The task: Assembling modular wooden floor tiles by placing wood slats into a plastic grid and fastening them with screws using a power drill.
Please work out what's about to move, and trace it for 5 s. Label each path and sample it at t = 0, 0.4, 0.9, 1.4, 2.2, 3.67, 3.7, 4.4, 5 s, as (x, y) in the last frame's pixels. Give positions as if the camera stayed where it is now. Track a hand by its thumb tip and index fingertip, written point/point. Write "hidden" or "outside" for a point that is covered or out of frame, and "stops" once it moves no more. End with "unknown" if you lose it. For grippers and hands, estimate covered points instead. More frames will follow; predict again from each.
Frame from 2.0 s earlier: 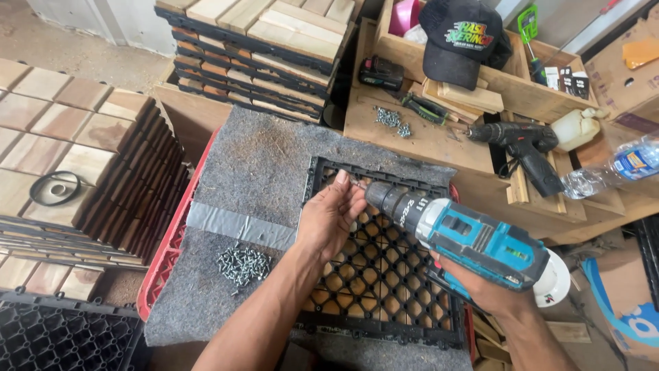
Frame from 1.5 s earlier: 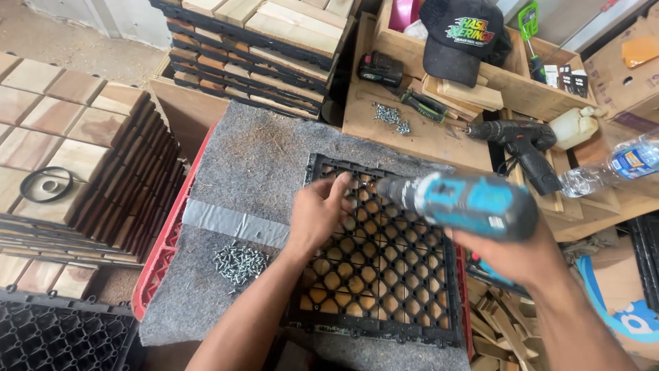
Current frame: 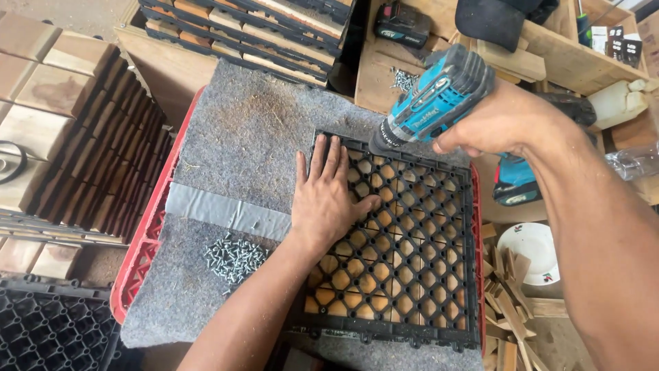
teal cordless drill: (441, 100) (430, 107) (483, 143) (555, 279) (557, 308) (536, 151) (531, 149) (503, 124) (481, 133)
left hand: (380, 197)/(342, 146) (327, 185)/(323, 161) (253, 216)/(252, 209) (255, 215)/(259, 210) (407, 193)/(421, 185) (434, 233)/(395, 175) (435, 233)/(395, 175) (433, 226)/(396, 170) (298, 203)/(300, 190)
right hand: (440, 146)/(455, 144) (433, 155)/(444, 150) (450, 192)/(470, 177) (518, 297)/(535, 272) (513, 314)/(529, 289) (499, 189)/(509, 187) (497, 188)/(509, 187) (492, 172)/(496, 171) (481, 180)/(494, 187)

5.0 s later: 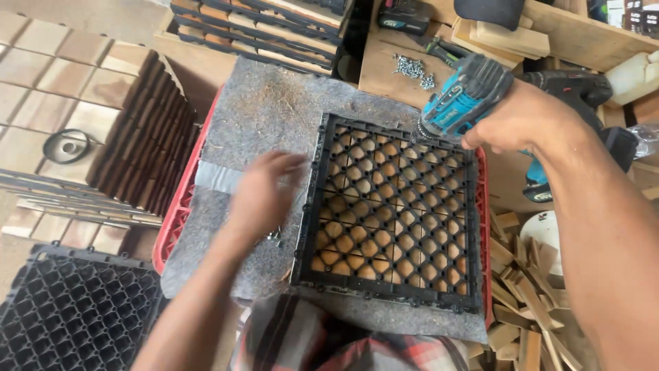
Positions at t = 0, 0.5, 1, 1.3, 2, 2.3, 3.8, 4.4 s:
teal cordless drill: (465, 99) (534, 135) (602, 235) (581, 276) (576, 283) (605, 183) (542, 124) (543, 132)
small silver screw: hidden hidden hidden (443, 179) (463, 197) (493, 162) hidden hidden
left hand: (302, 169)/(305, 159) (296, 232)/(299, 223) (312, 183)/(314, 174) (428, 169)/(439, 173) (460, 183)/(456, 202) (479, 207)/(451, 143) (474, 208)/(443, 150) (306, 202)/(293, 165)
right hand: (468, 143)/(480, 148) (505, 175)/(509, 140) (549, 253)/(570, 230) (528, 275)/(552, 257) (555, 290)/(573, 236) (572, 219)/(578, 187) (540, 165)/(529, 153) (548, 176)/(534, 157)

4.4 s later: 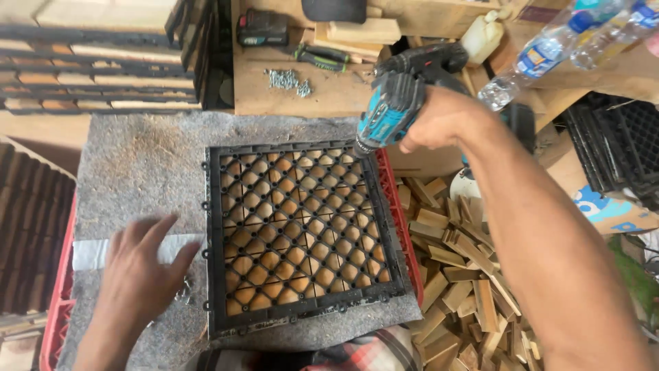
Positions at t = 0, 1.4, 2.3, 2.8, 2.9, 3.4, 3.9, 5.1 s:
teal cordless drill: (391, 113) (460, 245) (457, 171) (423, 141) (418, 134) (414, 127) (425, 164) (452, 277)
small silver screw: hidden (336, 187) (360, 186) (350, 180) hidden hidden hidden hidden
left hand: (199, 248)/(176, 214) (325, 180)/(335, 185) (365, 226)/(325, 178) (366, 228)/(323, 182) (365, 227)/(324, 181) (208, 249)/(184, 208) (161, 288)/(158, 278) (315, 212)/(326, 216)
right hand: (407, 152)/(395, 137) (440, 264)/(442, 261) (432, 189)/(444, 189) (402, 167)/(421, 166) (398, 162)/(414, 161) (394, 165)/(403, 148) (400, 198)/(409, 172) (415, 301)/(435, 310)

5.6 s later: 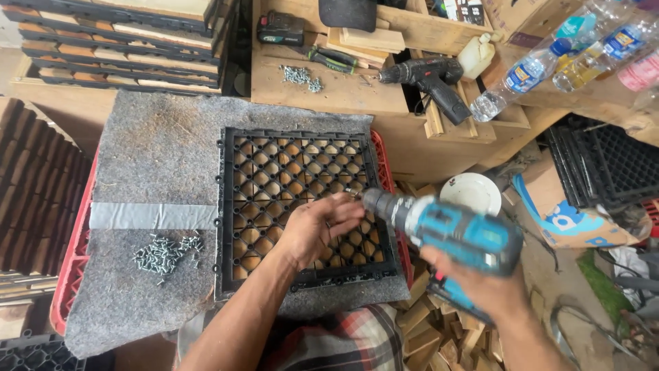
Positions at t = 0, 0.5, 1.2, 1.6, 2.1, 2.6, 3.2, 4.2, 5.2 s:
teal cordless drill: (458, 235) (440, 163) (412, 139) (439, 195) (427, 227) (418, 246) (393, 161) (349, 146) (423, 222)
small silver screw: (350, 191) (364, 183) hidden hidden hidden hidden hidden hidden hidden
left hand: (340, 199)/(351, 199) (318, 202)/(323, 190) (296, 190)/(299, 181) (297, 182)/(303, 184) (299, 182)/(308, 185) (307, 188)/(320, 196) (334, 216)/(284, 168) (203, 236)/(169, 216) (290, 190)/(299, 184)
right hand: (431, 258)/(437, 241) (410, 179)/(427, 181) (400, 173)/(411, 169) (399, 217)/(419, 191) (400, 244)/(413, 237) (401, 276)/(406, 210) (371, 185)/(374, 176) (329, 192)/(350, 159) (395, 242)/(405, 242)

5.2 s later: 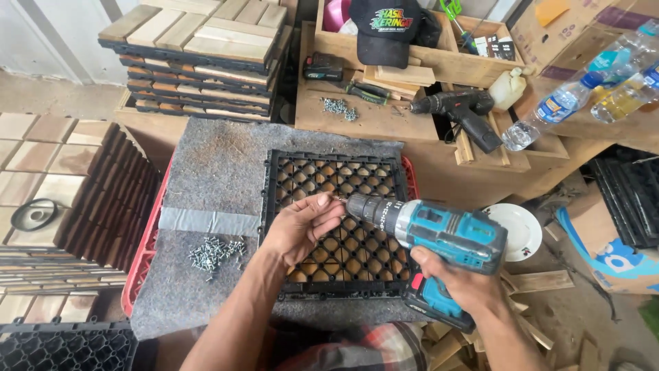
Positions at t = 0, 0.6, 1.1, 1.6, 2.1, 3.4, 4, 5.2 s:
teal cordless drill: (443, 233) (437, 212) (394, 144) (369, 130) (377, 123) (409, 238) (364, 161) (377, 205)
small silver screw: (336, 198) (336, 199) (333, 170) hidden hidden hidden hidden hidden
small silver screw: hidden hidden hidden hidden hidden (318, 214) (306, 188) hidden
left hand: (323, 201)/(331, 196) (334, 201)/(344, 211) (329, 214)/(318, 194) (232, 228)/(200, 207) (216, 237)/(213, 233) (311, 203)/(324, 217) (321, 224)/(300, 191) (251, 207)/(247, 199)
right hand: (416, 250)/(426, 252) (421, 244)/(421, 205) (372, 163)/(389, 166) (360, 159)/(378, 159) (363, 157)/(378, 141) (394, 268)/(391, 213) (347, 183)/(359, 176) (337, 230)/(356, 200)

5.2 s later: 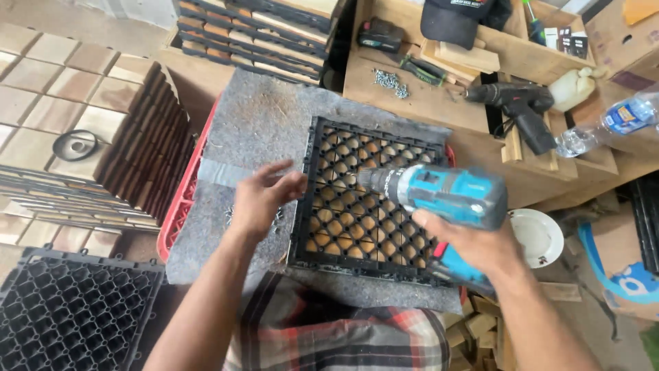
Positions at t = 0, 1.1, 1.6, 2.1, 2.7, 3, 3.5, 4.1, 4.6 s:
teal cordless drill: (445, 195) (409, 147) (386, 127) (390, 150) (469, 244) (463, 258) (471, 202) (422, 165) (413, 151)
small silver screw: hidden hidden hidden hidden (358, 192) (362, 193) (371, 200) hidden hidden
left hand: (302, 176)/(295, 167) (337, 204)/(305, 165) (273, 210)/(246, 181) (254, 195)/(242, 194) (351, 183)/(357, 188) (356, 180)/(363, 193) (349, 199)/(328, 184) (331, 206)/(312, 180) (259, 209)/(250, 204)
right hand: (398, 215)/(418, 186) (380, 171)/(402, 174) (370, 162)/(372, 150) (374, 187)/(382, 144) (443, 265)/(455, 250) (436, 284)/(454, 228) (444, 232)/(447, 198) (404, 196)/(415, 186) (391, 198)/(399, 175)

